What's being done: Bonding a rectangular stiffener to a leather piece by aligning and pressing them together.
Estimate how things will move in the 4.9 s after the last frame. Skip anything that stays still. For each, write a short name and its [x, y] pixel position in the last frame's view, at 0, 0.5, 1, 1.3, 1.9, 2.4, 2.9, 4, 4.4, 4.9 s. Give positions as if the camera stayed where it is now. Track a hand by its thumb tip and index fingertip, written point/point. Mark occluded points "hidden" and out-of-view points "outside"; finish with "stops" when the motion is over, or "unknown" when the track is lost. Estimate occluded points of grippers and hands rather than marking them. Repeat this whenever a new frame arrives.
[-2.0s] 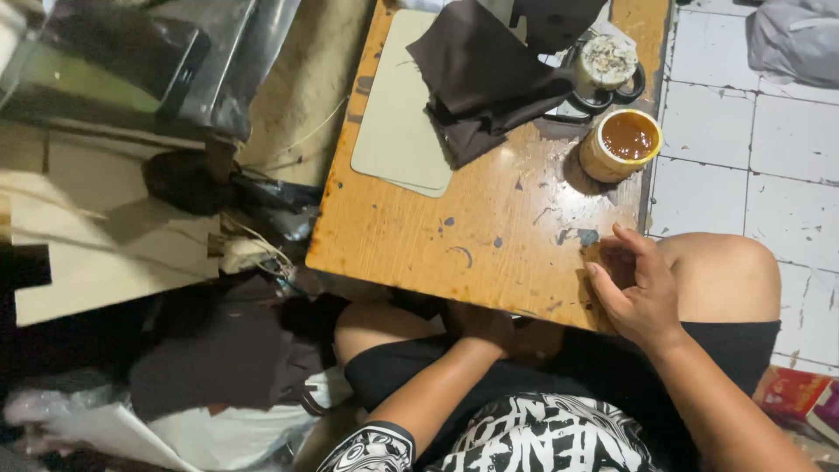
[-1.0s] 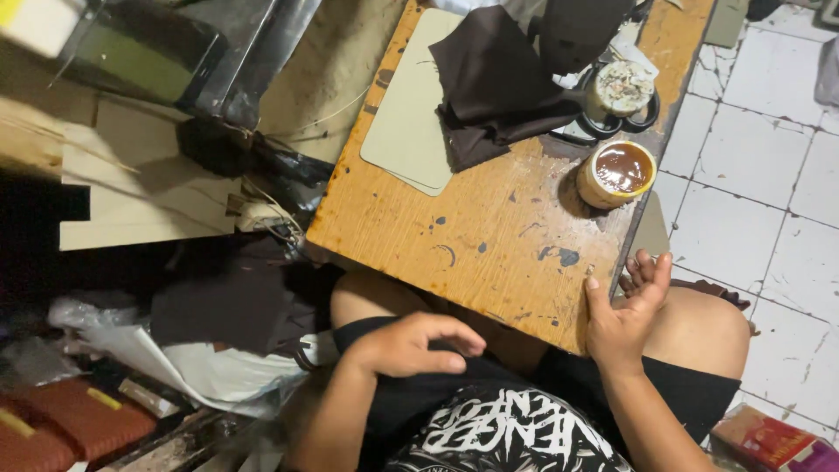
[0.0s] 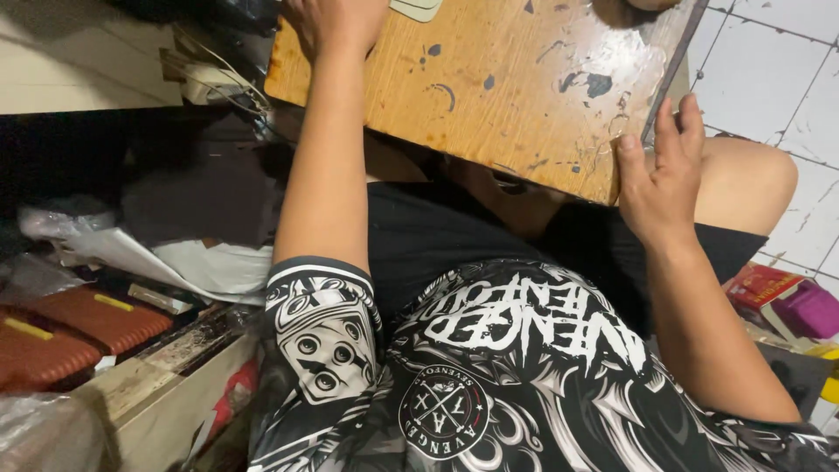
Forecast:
rectangular dark brown leather piece: outside outside outside outside outside [502, 35] [463, 59] [480, 112] [497, 102] [489, 92]
beige rounded rectangular stiffener: [413, 5] outside outside stops
right hand: [630, 141]/[667, 101] [623, 196]/[632, 178] [574, 154]/[600, 126] [582, 155]/[602, 128] [592, 136]/[658, 67] [506, 159]/[566, 103] [636, 101]/[646, 78] [559, 132]/[578, 74] [564, 126]/[586, 63] [569, 107]/[598, 44]

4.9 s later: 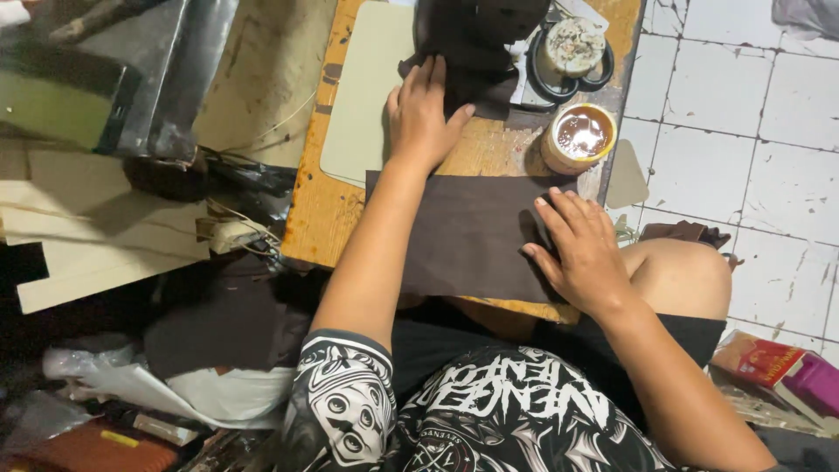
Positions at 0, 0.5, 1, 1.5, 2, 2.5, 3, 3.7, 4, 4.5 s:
beige rounded rectangular stiffener: [368, 94] [368, 94] [362, 83] [365, 87] [365, 87] [365, 87] [357, 96] [323, 71] [325, 91] [443, 225]
pile of dark brown leather pieces: [465, 55] [443, 56] stops
left hand: [469, 108]/[440, 63] [400, 157]/[367, 119] [390, 156]/[362, 119] [359, 205]/[334, 172] [365, 200]/[337, 170] [370, 199]/[341, 171] [349, 145]/[302, 123] [277, 110]/[268, 95] [270, 169]/[255, 151] [345, 289]/[344, 250]
right hand: [529, 246]/[540, 203] [597, 240]/[641, 203] [641, 244]/[639, 211] [711, 244]/[661, 207] [725, 207]/[653, 168] [671, 209]/[626, 175] [647, 247]/[644, 229] [635, 248]/[654, 224] [631, 245]/[672, 214] [543, 221]/[607, 140]

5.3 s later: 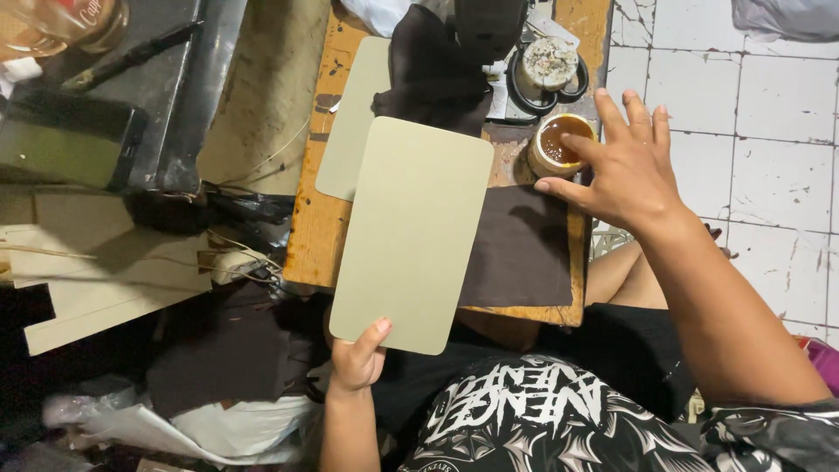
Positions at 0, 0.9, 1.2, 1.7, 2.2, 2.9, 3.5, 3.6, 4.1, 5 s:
beige rounded rectangular stiffener: [413, 233] [423, 220] [438, 220] [444, 221] [436, 214] [430, 219] [408, 199] [405, 198] [386, 222] [422, 205]
left hand: [385, 323]/[365, 284] [388, 315]/[371, 274] [393, 315]/[379, 273] [393, 315]/[383, 279] [388, 312]/[380, 279] [385, 317]/[375, 281] [385, 296]/[370, 259] [385, 294]/[369, 258] [334, 295]/[341, 265] [410, 292]/[406, 262]
right hand: [540, 188]/[561, 142] [571, 200]/[591, 165] [557, 231]/[553, 136] [545, 230]/[531, 159] [519, 280]/[494, 230] [528, 235]/[509, 179] [494, 310]/[455, 297] [493, 318]/[455, 307] [549, 187]/[562, 136] [534, 241]/[507, 214]

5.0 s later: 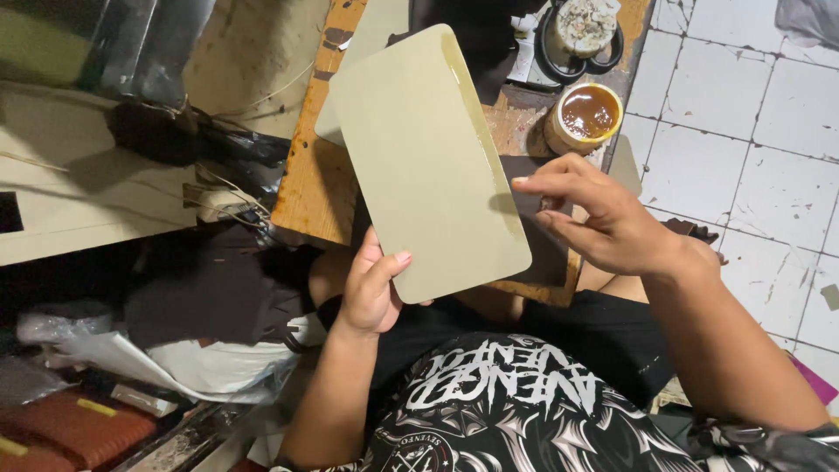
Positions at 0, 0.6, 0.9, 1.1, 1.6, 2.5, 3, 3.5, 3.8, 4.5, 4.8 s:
beige rounded rectangular stiffener: [430, 164] [403, 151] [398, 147] [396, 146] [417, 163] [381, 215] [391, 203] [391, 202] [386, 195] [382, 193] [389, 203]
left hand: [405, 254]/[404, 223] [398, 243]/[390, 221] [398, 238]/[388, 218] [404, 235]/[392, 215] [451, 249]/[420, 214] [420, 251]/[417, 226] [425, 247]/[439, 250] [422, 248]/[431, 241] [419, 241]/[427, 234] [418, 232]/[419, 220] [428, 243]/[419, 217]
right hand: [544, 217]/[520, 184] [539, 229]/[509, 219] [539, 233]/[516, 221] [524, 239]/[507, 219] [499, 266]/[583, 188] [562, 161]/[597, 96] [573, 205]/[583, 146] [532, 244]/[511, 213] [538, 249]/[515, 230] [528, 259]/[504, 243] [502, 272]/[579, 184]

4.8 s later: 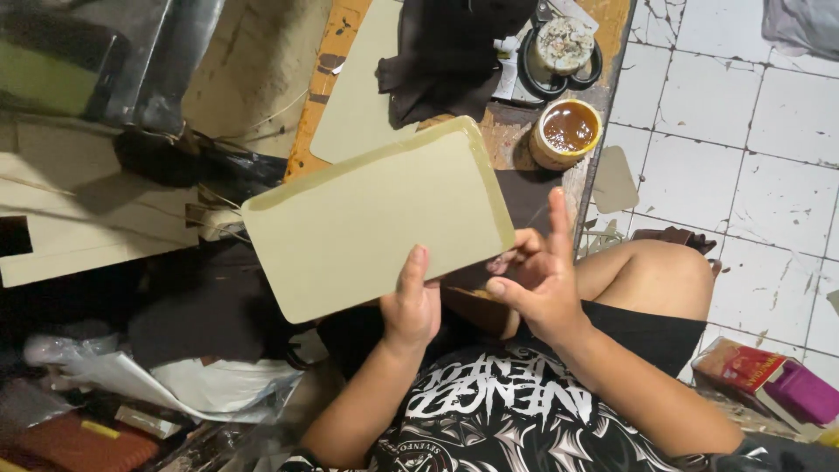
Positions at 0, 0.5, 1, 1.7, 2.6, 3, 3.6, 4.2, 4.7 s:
beige rounded rectangular stiffener: [380, 218] [461, 214] [411, 199] [425, 198] [437, 202] [437, 194] [444, 194] [438, 188] [429, 178]
left hand: [421, 256]/[411, 231] [387, 319]/[390, 269] [385, 300]/[371, 255] [391, 300]/[377, 252] [391, 302]/[385, 256] [391, 297]/[385, 253] [393, 298]/[385, 252] [390, 295]/[383, 253] [401, 285]/[387, 241]
right hand: [490, 282]/[561, 196] [551, 213]/[613, 137] [551, 177]/[575, 126] [571, 197]/[589, 147] [540, 219]/[544, 150] [505, 276]/[494, 217] [560, 216]/[578, 139] [517, 250]/[498, 214] [491, 269]/[470, 249]

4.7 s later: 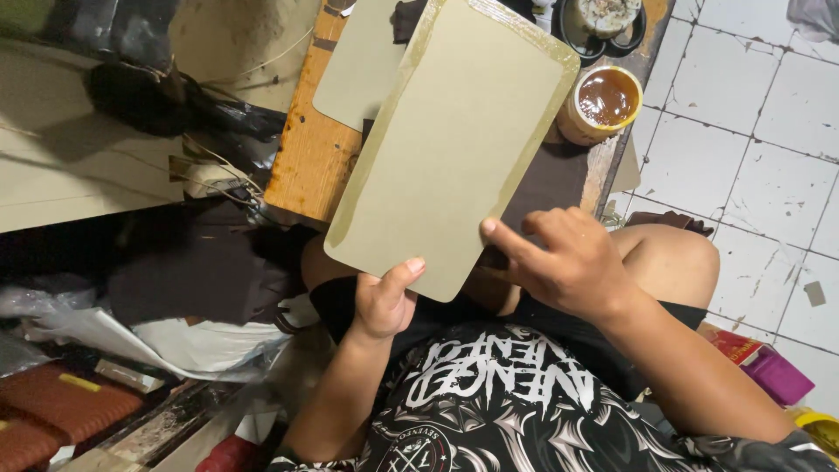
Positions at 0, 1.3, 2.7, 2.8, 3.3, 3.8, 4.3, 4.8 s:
beige rounded rectangular stiffener: [452, 144] [434, 134] [424, 162] [431, 165] [447, 176] [432, 171] [419, 165] [401, 161]
left hand: [413, 259]/[401, 211] [403, 252]/[422, 208] [421, 243]/[423, 210] [423, 246]/[425, 209] [427, 260]/[434, 223] [422, 244]/[418, 203] [420, 244]/[412, 201] [418, 237]/[403, 197]
right hand: [513, 249]/[493, 225] [540, 243]/[595, 148] [606, 169]/[625, 138] [592, 195]/[592, 164] [562, 205]/[536, 200] [580, 226]/[553, 231] [575, 224]/[557, 215] [547, 243]/[526, 227]

